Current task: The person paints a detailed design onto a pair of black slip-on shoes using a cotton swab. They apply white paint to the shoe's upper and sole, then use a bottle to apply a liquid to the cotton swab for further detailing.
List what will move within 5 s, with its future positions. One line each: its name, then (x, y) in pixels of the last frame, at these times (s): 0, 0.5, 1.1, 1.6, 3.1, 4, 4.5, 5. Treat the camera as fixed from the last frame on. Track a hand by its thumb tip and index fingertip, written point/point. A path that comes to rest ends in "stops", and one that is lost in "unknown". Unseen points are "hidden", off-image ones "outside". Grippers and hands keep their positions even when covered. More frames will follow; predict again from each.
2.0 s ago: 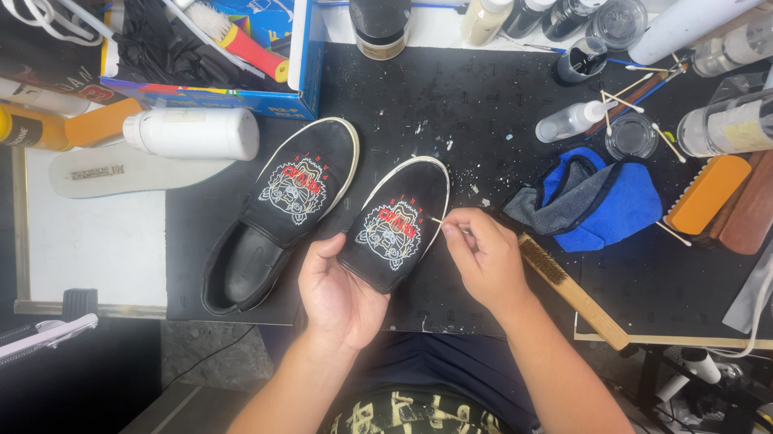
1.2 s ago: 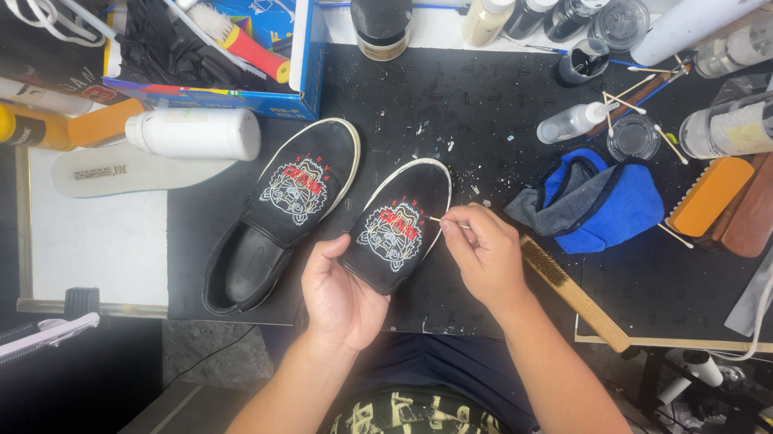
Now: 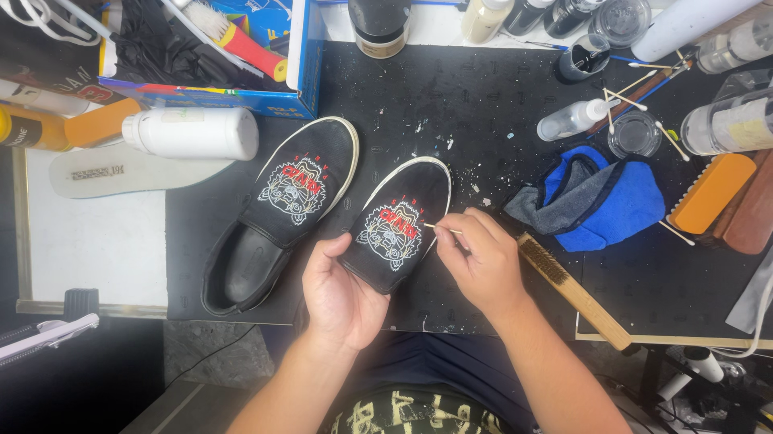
cotton swab with dark paint tip: (442, 228) (446, 233) (446, 230) (445, 234) (443, 250) (441, 250) (440, 248) (442, 237)
left hand: (341, 232)/(375, 209) (339, 231)/(371, 207) (340, 232)/(372, 207) (339, 231)/(371, 207) (332, 245)/(392, 227) (316, 236)/(387, 213) (328, 243)/(394, 218) (336, 242)/(399, 224)
right hand: (439, 232)/(443, 227) (443, 233)/(447, 231) (444, 231)/(446, 231) (444, 236)/(448, 237) (448, 259)/(446, 247) (441, 259)/(440, 249) (446, 254)/(445, 248) (451, 239)/(449, 232)

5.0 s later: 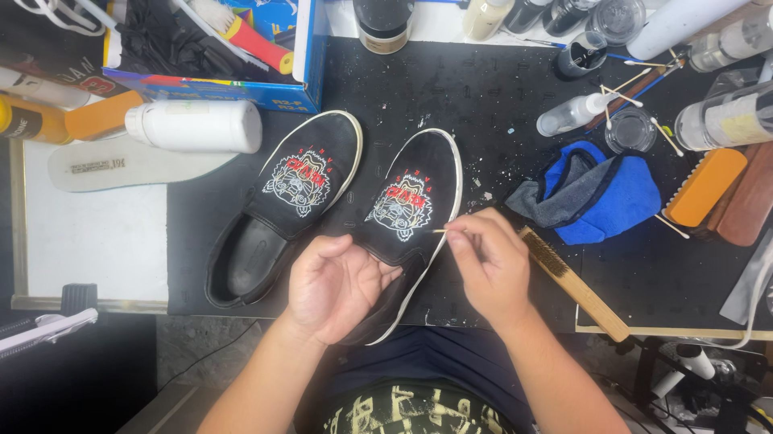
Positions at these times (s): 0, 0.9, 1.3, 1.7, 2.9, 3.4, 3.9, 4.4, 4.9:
black slip-on shoe with tiger embroidery: (397, 230) (404, 229) (402, 221) (434, 263) (441, 181) stops
cotton swab with dark paint tip: (446, 230) (448, 232) (443, 247) (630, 238) hidden (492, 285) (491, 282) (492, 282) (485, 286)
left hand: (343, 232)/(404, 216) (352, 233)/(409, 215) (379, 271)/(419, 233) (456, 336)/(465, 293) (507, 173)/(440, 186) (509, 186)/(451, 170) (509, 165)/(458, 181) (507, 170)/(454, 183) (510, 177)/(449, 183)
right hand: (454, 232)/(453, 225) (451, 234)/(450, 227) (461, 245)/(462, 241) (625, 267)/(591, 244) (512, 279)/(534, 272) (501, 287)/(506, 283) (495, 283)/(503, 283) stops

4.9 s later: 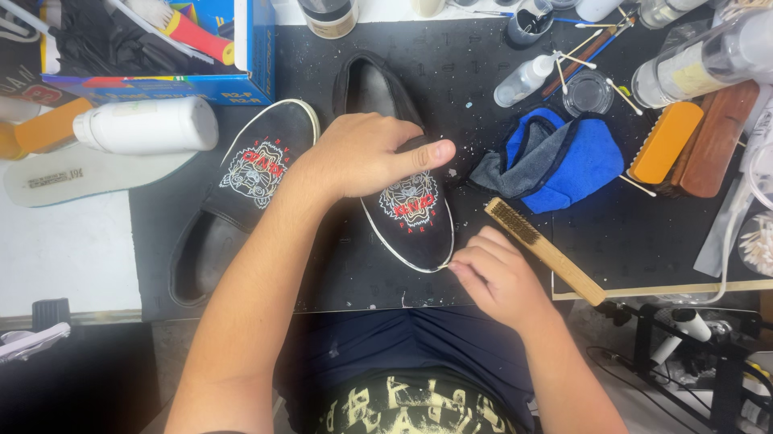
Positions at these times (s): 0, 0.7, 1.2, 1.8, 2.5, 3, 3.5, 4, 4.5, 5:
black slip-on shoe with tiger embroidery: (397, 163) (398, 163) (398, 164) (398, 164) (398, 164) (398, 164) (398, 164) (389, 171) (320, 180) (313, 189)
black slip-on shoe with tiger embroidery: (242, 200) (242, 200) (242, 200) (242, 200) (247, 201) (267, 194) (268, 201) stops
cotton swab with dark paint tip: (448, 265) (459, 250) (456, 218) (450, 170) (430, 156) (448, 152) (467, 149) (498, 146) (474, 146) (463, 146)
left hand: (452, 152)/(403, 167) (452, 155)/(405, 165) (422, 123)/(404, 109) (165, 254)/(168, 240) (257, 241)/(237, 212) (281, 241)/(254, 225) (395, 126)/(389, 130) (438, 126)/(391, 137) (229, 130)/(313, 151) (227, 136)/(315, 155)
right hand: (454, 265)/(460, 263) (465, 259)/(464, 254) (480, 250)/(479, 251) (457, 179)/(456, 175) (437, 152)/(430, 157) (444, 157)/(437, 157) (463, 155)/(469, 151) (495, 150)/(495, 146) (468, 153)/(477, 148) (454, 157)/(463, 150)

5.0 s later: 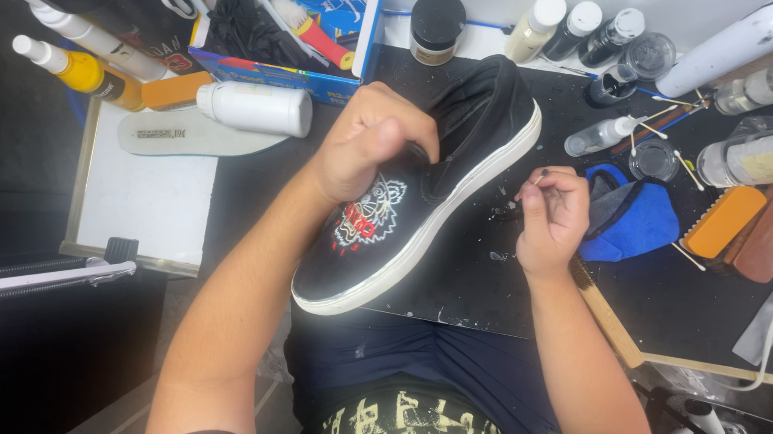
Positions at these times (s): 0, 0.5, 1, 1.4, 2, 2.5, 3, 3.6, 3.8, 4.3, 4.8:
black slip-on shoe with tiger embroidery: (417, 189) (438, 200) (447, 210) (446, 205) (462, 202) (462, 209) (465, 201) stops
cotton swab with dark paint tip: (539, 180) (537, 180) (551, 189) hidden hidden hidden hidden hidden hidden hidden hidden
clean white cotton swab: hidden hidden hidden hidden hidden hidden hidden (591, 227) (587, 230) (541, 162) (540, 163)
left hand: (401, 128)/(429, 160) (504, 195)/(466, 189) (500, 209)/(477, 199) (502, 193)/(476, 193) (515, 199)/(510, 193) (513, 199)/(508, 193) (529, 191)/(529, 176) (597, 238)/(603, 219) (578, 226)/(595, 209) (540, 171)/(536, 160) (538, 171)/(539, 156)
right hand: (528, 188)/(539, 183) (536, 188)/(547, 173) (547, 197)/(555, 194) (661, 163)/(666, 158) outside outside outside (603, 241)/(606, 236) (570, 259)/(589, 235) (602, 244)/(617, 240) (589, 159)/(625, 131)

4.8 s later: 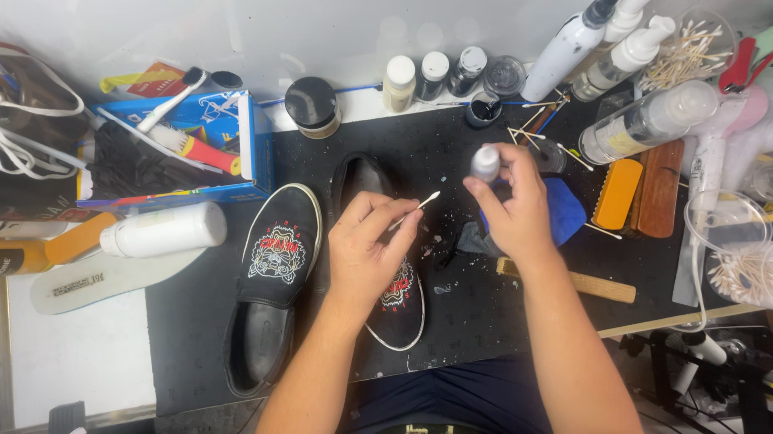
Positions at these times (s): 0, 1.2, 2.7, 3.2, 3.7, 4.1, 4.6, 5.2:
black slip-on shoe with tiger embroidery: (377, 251) (377, 251) (377, 251) (372, 249) (370, 239) (370, 238) (366, 239) (363, 239)
clean white cotton swab: (417, 209) (417, 211) (423, 217) (480, 239) (451, 265) (447, 268) (440, 243) (415, 223)
small clear dropper bottle: (486, 165) (479, 194) (445, 144) stops
left hand: (418, 216)/(413, 203) (418, 220)/(414, 210) (424, 226)/(417, 219) (409, 232)/(383, 231) (384, 220)/(362, 227) (385, 222)/(362, 228) (372, 222)/(351, 200) (369, 230)/(362, 194)
right hand: (469, 182)/(486, 152) (486, 204)/(482, 173) (429, 242)/(435, 221) (493, 250)/(500, 252) (461, 264)/(463, 259) (451, 268)/(453, 258) (447, 240)/(453, 240) (420, 220)/(425, 215)

